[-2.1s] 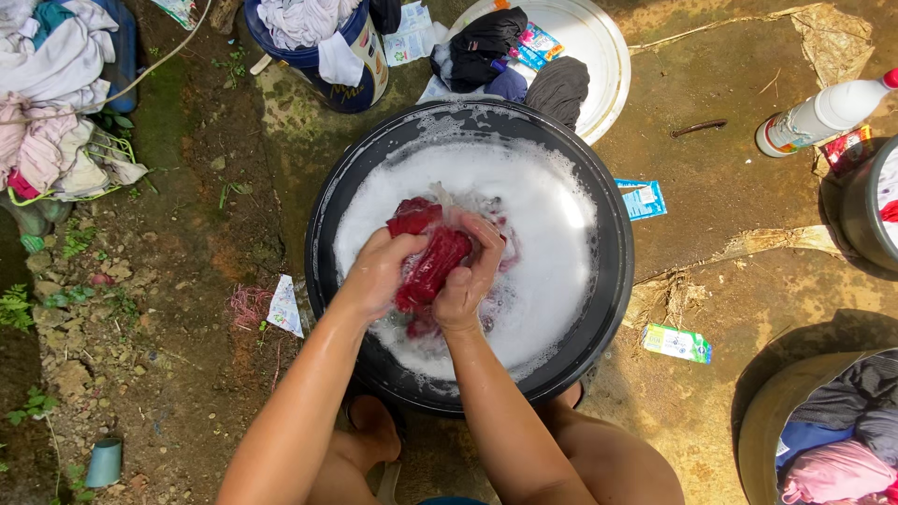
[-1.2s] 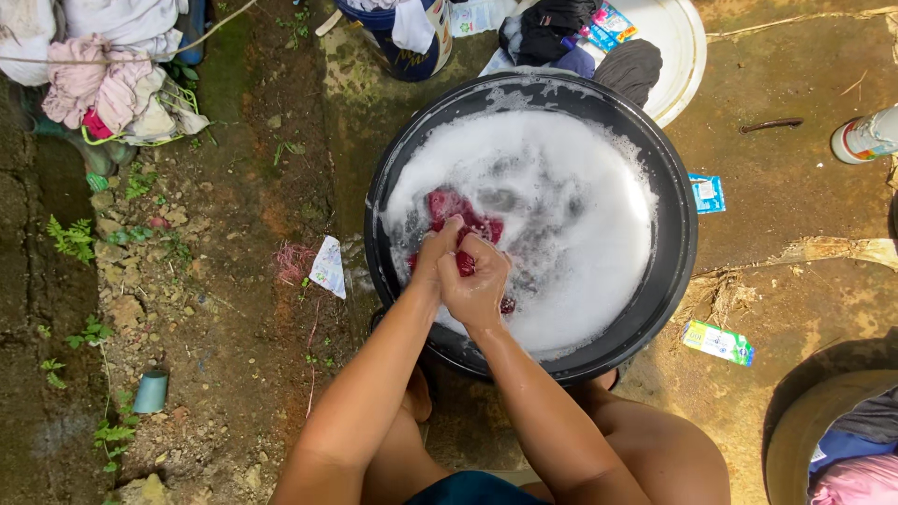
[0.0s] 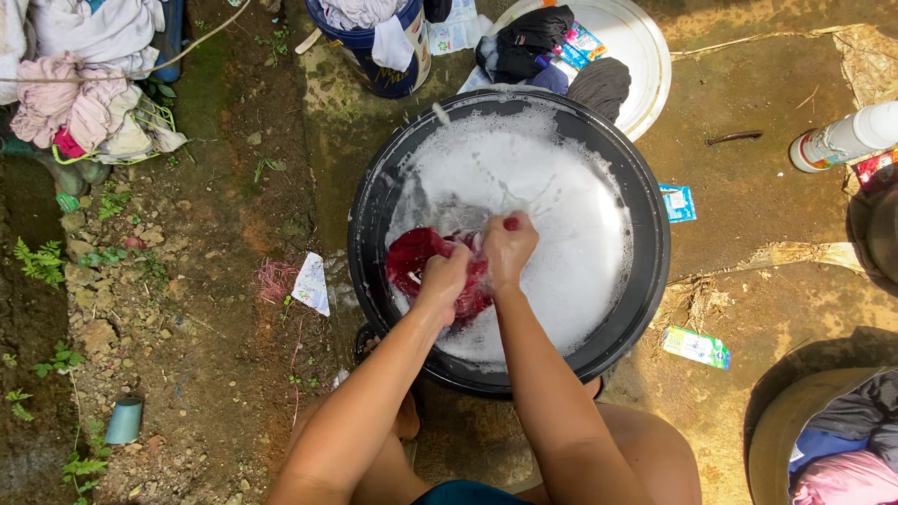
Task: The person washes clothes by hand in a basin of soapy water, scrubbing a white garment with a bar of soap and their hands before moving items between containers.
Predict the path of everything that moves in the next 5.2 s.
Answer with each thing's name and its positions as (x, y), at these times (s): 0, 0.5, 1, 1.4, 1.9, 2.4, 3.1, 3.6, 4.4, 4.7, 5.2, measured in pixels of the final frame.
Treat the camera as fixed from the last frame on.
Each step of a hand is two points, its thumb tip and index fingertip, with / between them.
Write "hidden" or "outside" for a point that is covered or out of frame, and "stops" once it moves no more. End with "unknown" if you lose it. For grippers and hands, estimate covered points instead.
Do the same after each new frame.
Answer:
red garment: (432, 271) (465, 223) (493, 245) (497, 246) (481, 212) (472, 215) (448, 232) (455, 210) (482, 282) (490, 297) (589, 227)
left hand: (457, 247)/(467, 263) (366, 172)/(436, 186) (491, 307)/(478, 306) (487, 221)/(487, 230) (422, 276)/(406, 250) (445, 194)/(441, 173) (398, 189)/(427, 176) (338, 195)/(403, 163) (522, 247)/(512, 272) (521, 268)/(505, 276) (522, 149)/(552, 178)
right hand: (497, 211)/(499, 228) (590, 186)/(585, 194) (479, 311)/(478, 307) (494, 251)/(480, 245) (526, 184)/(506, 168) (557, 233)/(574, 201) (511, 210)/(486, 215) (560, 187)/(504, 182) (422, 340)/(433, 332) (428, 324)/(420, 311) (626, 233)/(643, 230)

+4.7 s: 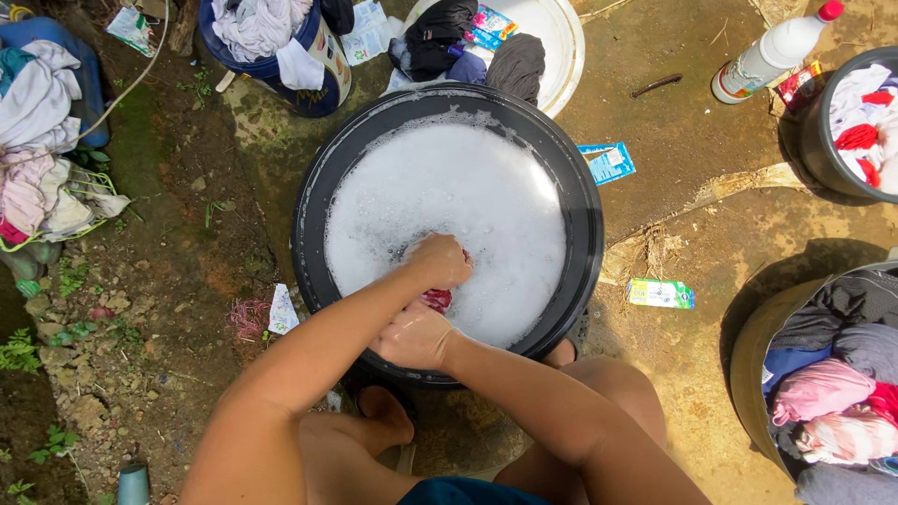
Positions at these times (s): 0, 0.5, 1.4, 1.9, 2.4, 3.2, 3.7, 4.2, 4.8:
red garment: (436, 297) (507, 212) outside (813, 340) stops
dark grey garment: (515, 66) (515, 66) (515, 66) (515, 66) (515, 66) (515, 66) (515, 66) (508, 92) (530, 69)
bundle of black and blue clothes: (443, 41) (443, 41) (443, 41) (443, 41) (443, 41) (443, 41) (443, 41) (443, 41) (445, 20)
left hand: (467, 262)/(455, 272) (434, 148)/(471, 169) (517, 251)/(522, 258) (469, 250)/(460, 249) (409, 272)/(383, 246) (418, 190)/(425, 191) (454, 102)/(447, 93) (469, 117)/(429, 89) (436, 54)/(428, 18)
right hand: (380, 338)/(371, 327) (535, 209)/(550, 203) outside (696, 262)/(722, 265) (491, 270)/(493, 247) (439, 177)/(437, 156) (500, 111)/(511, 88) (487, 136)/(510, 110) (525, 110)/(529, 89)

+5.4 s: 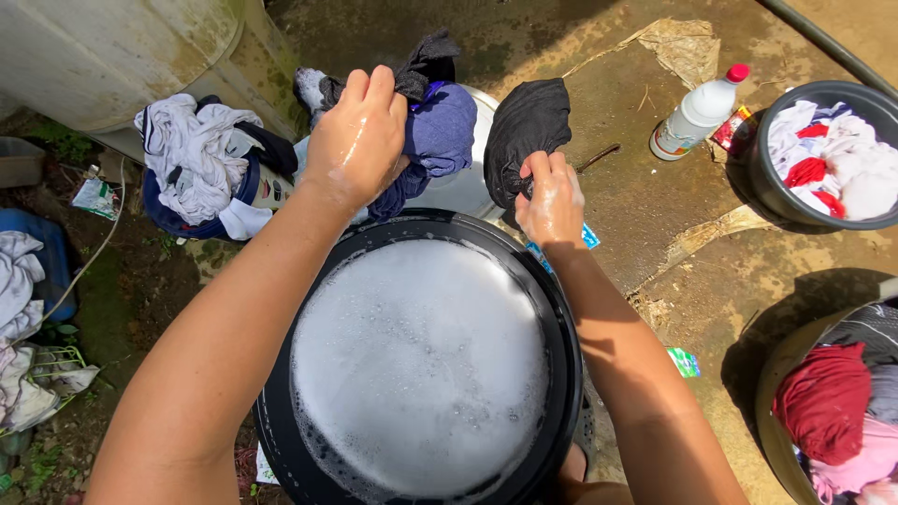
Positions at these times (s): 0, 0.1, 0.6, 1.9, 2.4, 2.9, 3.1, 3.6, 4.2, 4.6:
red garment: (824, 401) (824, 401) (824, 401) (824, 401) (824, 401) (824, 401) (836, 383) outside outside outside
dark grey garment: (526, 137) (552, 157) (761, 297) outside stops
bundle of black and blue clothes: (417, 123) (458, 135) (735, 240) outside outside outside stops
left hand: (398, 158)/(391, 114) (435, 171)/(427, 126) (690, 260)/(699, 205) outside outside (682, 329)/(681, 298) (602, 315)/(603, 287) (559, 311)/(555, 293) (527, 315)/(525, 304) (450, 338)/(443, 325)
right hand: (521, 199)/(528, 173) (545, 218)/(555, 195) (721, 333)/(760, 322) (854, 487)/(826, 469) outside (741, 396)/(759, 351) (771, 390)/(773, 370) (864, 452)/outside (815, 417)/outside (529, 288)/(533, 266)

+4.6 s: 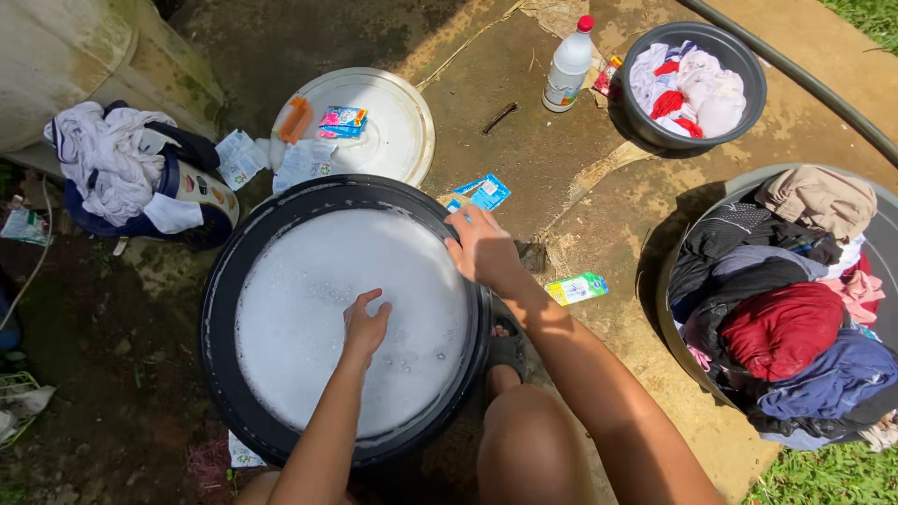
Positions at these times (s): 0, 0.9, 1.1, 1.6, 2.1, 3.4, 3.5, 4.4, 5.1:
large black basin: (345, 320) (345, 320) (345, 320) (373, 356) (373, 330) (349, 223) (293, 294) stops
small dark basin of white and red clothes: (692, 86) (692, 86) (692, 86) (692, 86) (692, 86) (692, 86) (692, 86) (745, 108) (676, 185)
left hand: (389, 305)/(382, 295) (358, 320)/(374, 312) (356, 300)/(354, 299) (267, 428)/(244, 440) (271, 421)/(297, 430) (301, 275)/(255, 265) (369, 268)/(337, 237) (446, 242)/(418, 199) (488, 227)/(457, 188)
right hand: (448, 243)/(450, 222) (317, 327)/(331, 335) (328, 320)/(321, 308) (487, 281)/(493, 262) (499, 247)/(523, 257) (495, 174)/(496, 194) (516, 176)/(516, 193) (709, 162)/(698, 160) (655, 254)/(658, 254)

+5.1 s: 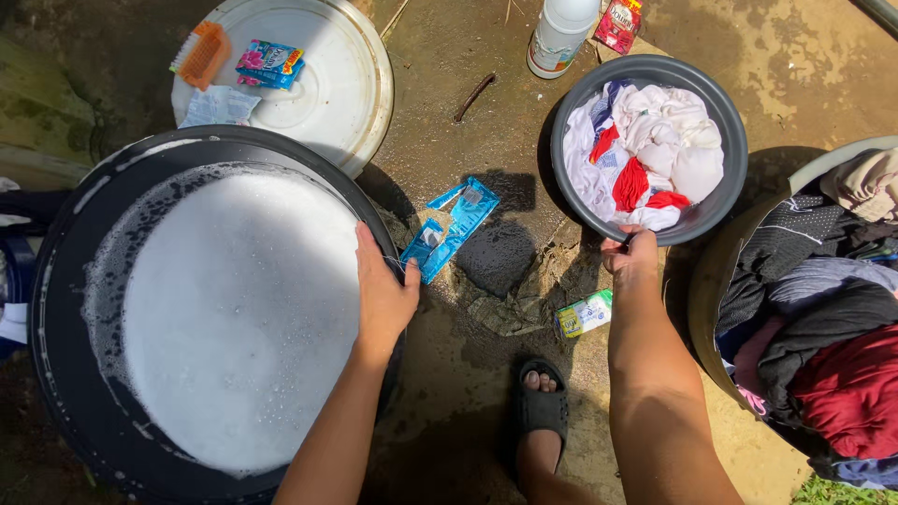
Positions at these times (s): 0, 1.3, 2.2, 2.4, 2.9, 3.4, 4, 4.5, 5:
small dark basin of white and red clothes: (648, 149) outside outside stops
orange scrub brush: (201, 55) (201, 55) (201, 55) (201, 55) (201, 55) (229, 119) (13, 220) outside outside
left hand: (411, 259)/(358, 219) outside (154, 499)/(118, 492) (233, 403)/(199, 385) (312, 379)/(298, 371) (305, 384)/(298, 382) (308, 394)/(306, 394) (253, 459)/(260, 453) outside
right hand: (626, 225)/(629, 225) (438, 482)/(438, 467) (444, 310)/(456, 309) (370, 213)/(372, 208) (192, 152)/(197, 134) (244, 172)/(230, 152) (14, 245)/(27, 237) outside/(167, 492) outside

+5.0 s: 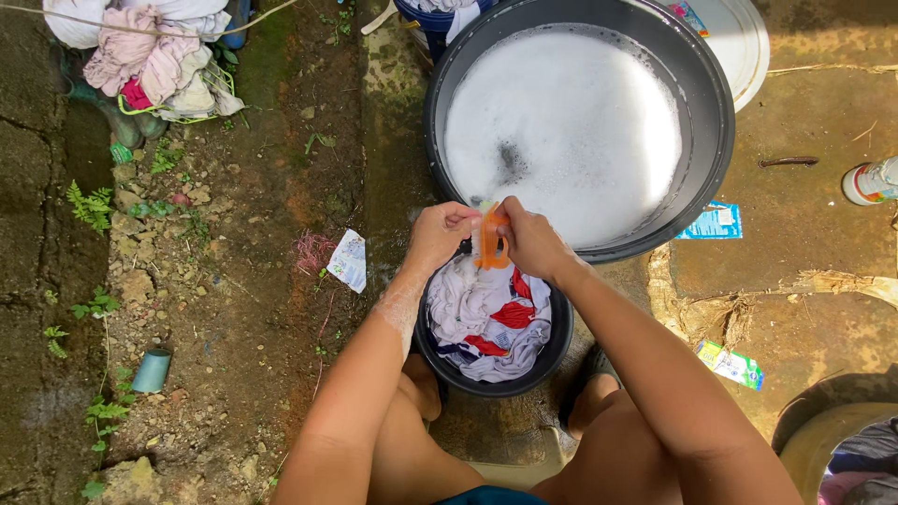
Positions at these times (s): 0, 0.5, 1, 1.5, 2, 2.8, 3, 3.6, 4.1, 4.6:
orange scrub brush: (490, 236) (491, 227) (490, 243) (498, 224) (515, 216) (518, 212) (509, 222) (527, 286) (537, 316) (545, 338)
left hand: (477, 220)/(477, 216) (459, 195)/(460, 195) (483, 207)/(478, 205) (409, 162)/(415, 172) (473, 228)/(459, 223) (254, 368)/(232, 335) (288, 305)/(259, 281) (475, 289)/(471, 252) (466, 348)/(481, 304) (472, 358)/(472, 312)
right hand: (501, 224)/(503, 212) (502, 225)/(503, 209) (497, 238)/(499, 222) (513, 223)/(516, 214) (523, 220)/(525, 209) (529, 216)/(536, 205) (519, 230)/(521, 218) (516, 263)/(515, 253) (518, 329)/(503, 301) (514, 341)/(519, 325)

